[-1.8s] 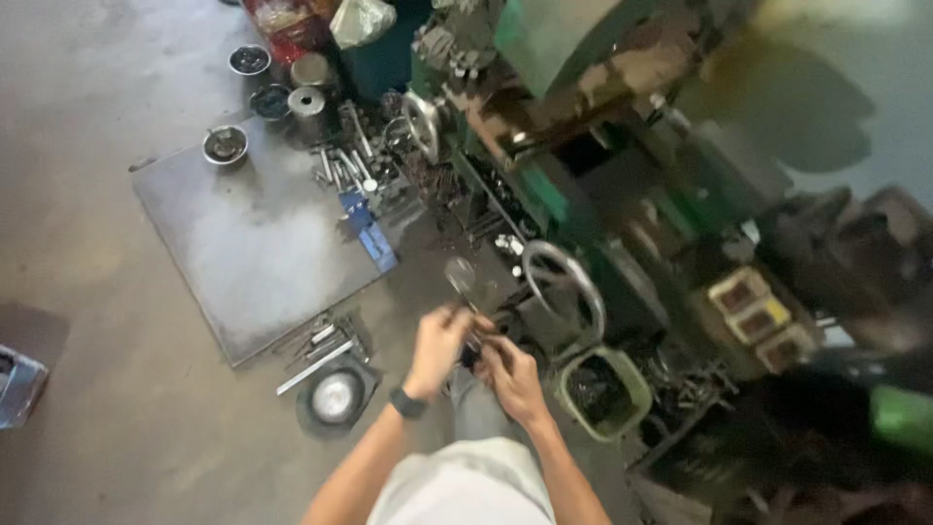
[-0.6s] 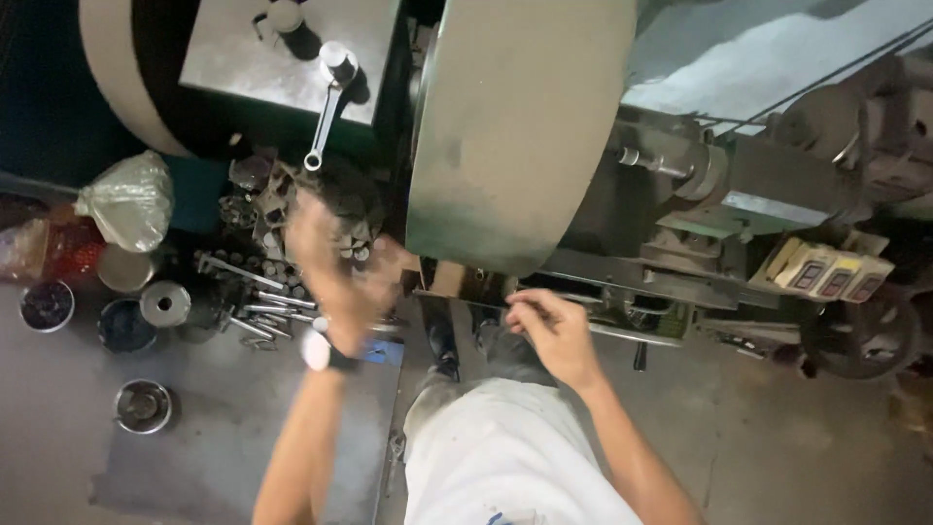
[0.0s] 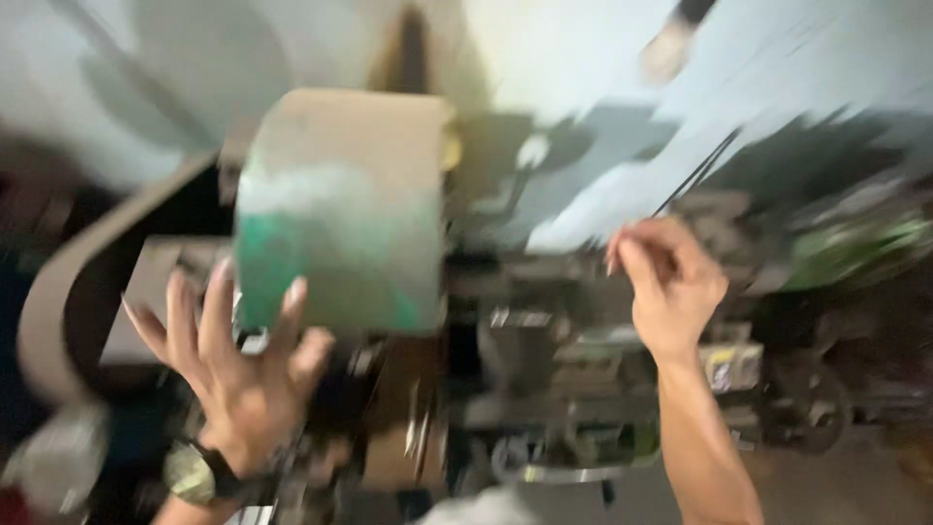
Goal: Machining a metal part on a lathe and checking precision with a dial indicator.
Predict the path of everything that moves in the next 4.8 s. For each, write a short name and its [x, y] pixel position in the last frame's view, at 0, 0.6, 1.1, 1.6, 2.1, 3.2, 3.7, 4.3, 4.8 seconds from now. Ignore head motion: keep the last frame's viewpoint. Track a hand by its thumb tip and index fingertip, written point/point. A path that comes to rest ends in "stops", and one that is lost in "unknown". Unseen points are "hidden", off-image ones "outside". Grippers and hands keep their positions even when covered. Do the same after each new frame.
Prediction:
green curved metal chuck guard: [343, 211] [380, 119] [343, 152] stops
T-handle steel chuck key: hidden hidden hidden hidden hidden outside [506, 425] [296, 238] [251, 215]
left hand: [336, 335]/[302, 290] [390, 54]/outside [411, 218]/[406, 201] outside/[392, 519] [430, 507]/[413, 502] outside [334, 485]/[326, 473] [191, 294]/[182, 275] [238, 230]/[218, 235]

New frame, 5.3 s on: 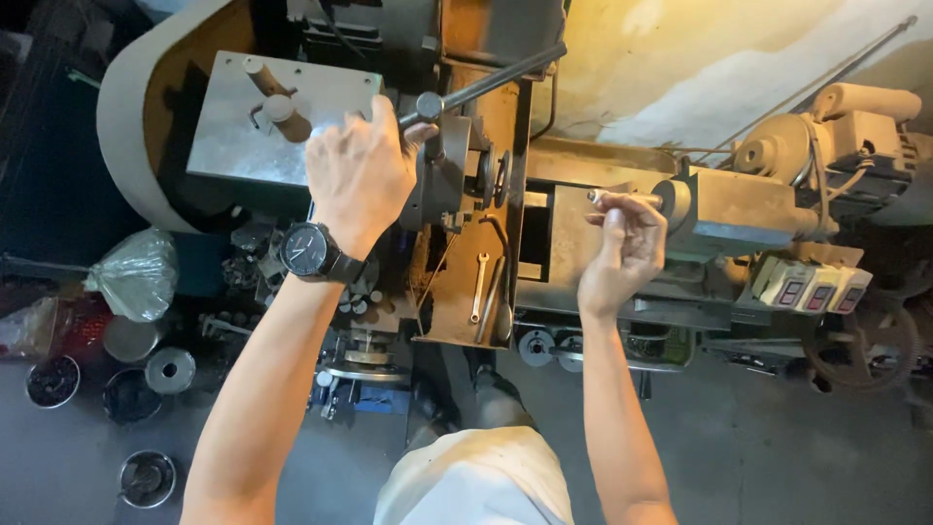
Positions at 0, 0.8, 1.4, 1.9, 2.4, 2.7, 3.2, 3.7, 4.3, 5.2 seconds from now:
T-handle steel chuck key: [430, 109] [424, 109] [418, 110] [441, 124] [419, 148] [410, 85] [403, 93] [433, 88] [447, 85] [434, 147]
small grooved metal pulley: [500, 178] [500, 178] [500, 178] [500, 178] [487, 177] [479, 177] [478, 186] [494, 250] [746, 191] [745, 203]
left hand: [423, 129]/[378, 134] [423, 131]/[375, 112] [426, 127]/[365, 121] [446, 140]/[388, 145] [436, 155]/[464, 165] [443, 93]/[467, 82] [337, 115]/[307, 81] [477, 89]/[459, 72] [548, 138]/[519, 127] [543, 69]/[537, 70]
right hand: [615, 209]/[622, 197] [619, 128]/[624, 114] outside [680, 175]/[675, 136] [493, 159]/[515, 127] [459, 197]/[472, 156] [466, 202]/[476, 168] [486, 277]/[498, 216] [726, 227]/[762, 159] [482, 208]/[470, 207]

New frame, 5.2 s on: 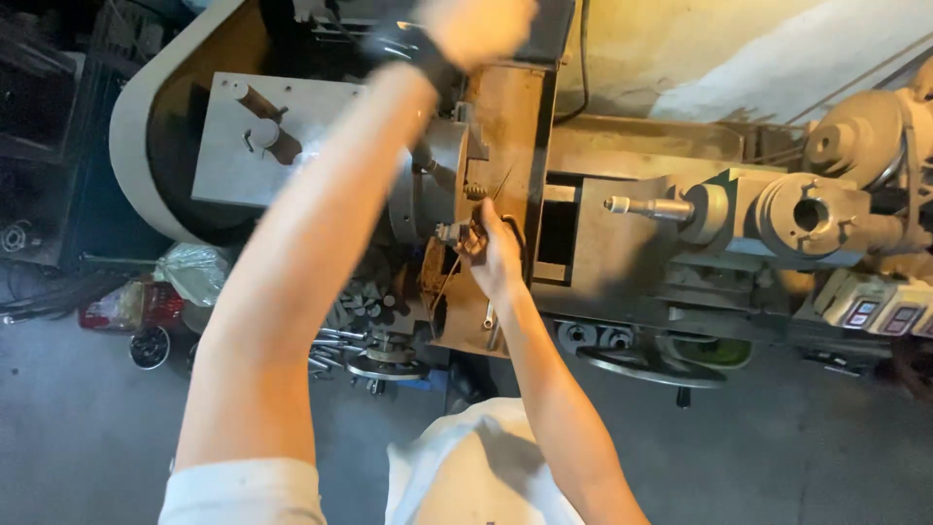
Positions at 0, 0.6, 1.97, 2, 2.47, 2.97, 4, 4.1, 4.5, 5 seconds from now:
T-handle steel chuck key: [423, 155] [371, 72] [427, 133] [429, 135] [391, 93] [386, 97] [401, 122] [402, 124] [395, 105] [393, 106]
left hand: [545, 53]/[539, 55] outside unknown
right hand: [492, 207]/[480, 205] [490, 216]/[502, 182] [447, 192]/[482, 160] [456, 204]/[482, 172] [472, 264]/[487, 220] [474, 220]/[495, 178] [472, 184]/[494, 159] [472, 186]/[494, 162] [479, 188]/[496, 170] [481, 184]/[493, 168]

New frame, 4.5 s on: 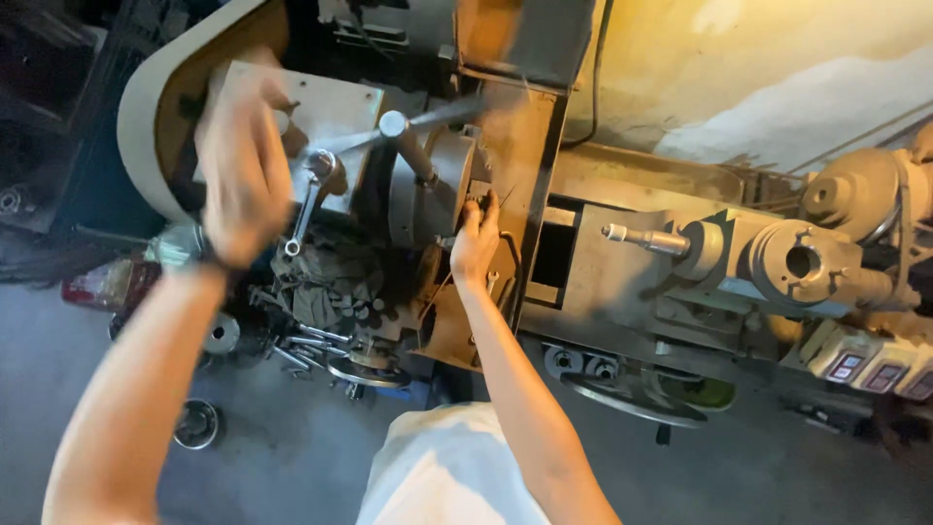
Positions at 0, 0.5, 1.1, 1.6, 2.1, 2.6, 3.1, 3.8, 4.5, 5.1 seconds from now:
T-handle steel chuck key: [394, 125] [388, 128] [394, 132] [393, 146] [390, 155] [386, 166] [382, 166] hidden hidden hidden
small grooved metal pulley: [799, 264] [799, 264] [799, 264] [799, 264] [799, 264] [799, 264] [799, 264] [587, 384] [515, 424] [516, 415]
left hand: [308, 125]/[331, 115] [415, 256]/[435, 208] [420, 248]/[443, 211] [532, 239]/[564, 195] [577, 85]/[576, 17] [348, 263]/[360, 231] [346, 268]/[334, 229] outside/[594, 516] [515, 426]/[516, 436] [513, 415]/[510, 424]
right hand: [473, 210]/[491, 194] [476, 206]/[490, 191] [485, 204]/[499, 191] [483, 202]/[489, 190] [487, 201]/[486, 193] [488, 203]/[504, 193] [775, 318]/[836, 304] [699, 443]/[702, 396] [519, 446]/[519, 426] [548, 410]/[551, 401]

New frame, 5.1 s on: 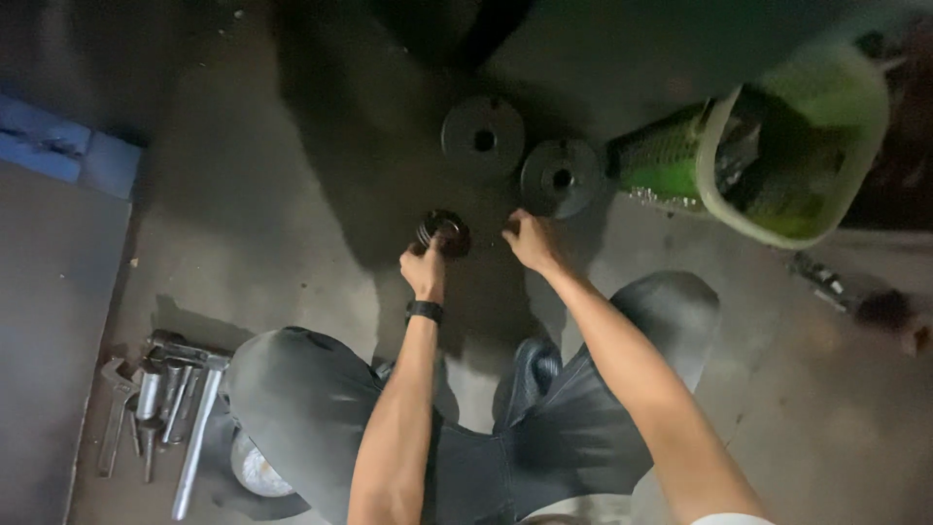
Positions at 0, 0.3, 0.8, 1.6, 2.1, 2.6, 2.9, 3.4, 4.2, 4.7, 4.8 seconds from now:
small grooved metal pulley: [443, 235] [435, 210] [421, 195] [437, 201] [440, 218] [486, 231] [515, 170] [544, 226] stops
large metal disc with three studs: [561, 178] [561, 178] [561, 178] [567, 108] [573, 154] [747, 372] [737, 315] outside hidden hidden hidden
left hand: [437, 234]/[429, 244] [431, 224]/[415, 224] [409, 221]/[406, 221] [428, 227]/[421, 222] [433, 235]/[426, 232] [475, 224]/[470, 222] [500, 169]/[491, 158] [402, 320]/[453, 300] unknown
right hand: [504, 231]/[511, 214] [487, 203]/[472, 173] [462, 142]/[467, 105] [517, 166]/[553, 132] [520, 190]/[558, 143] [529, 288]/[557, 256] [531, 297]/[566, 262] [440, 405]/[456, 335] unknown

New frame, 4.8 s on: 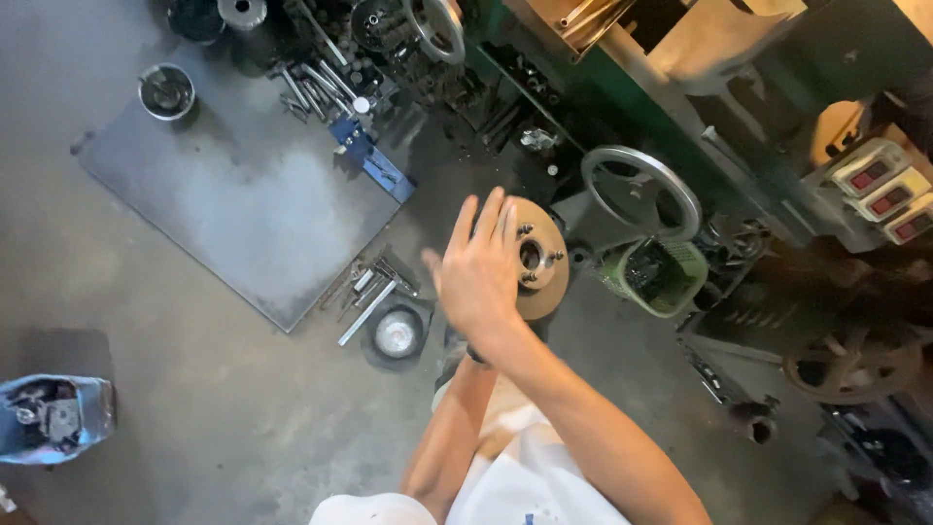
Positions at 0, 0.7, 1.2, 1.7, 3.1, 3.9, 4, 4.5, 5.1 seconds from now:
large metal disc with three studs: [525, 258] [570, 229] [687, 60] outside outside outside outside outside outside
left hand: [475, 281]/[478, 245] [497, 184]/[569, 190] [725, 8]/outside outside outside outside outside outside outside
right hand: [425, 265]/[472, 207] [518, 306]/[550, 232] [678, 82]/[724, 11] outside outside outside outside outside outside

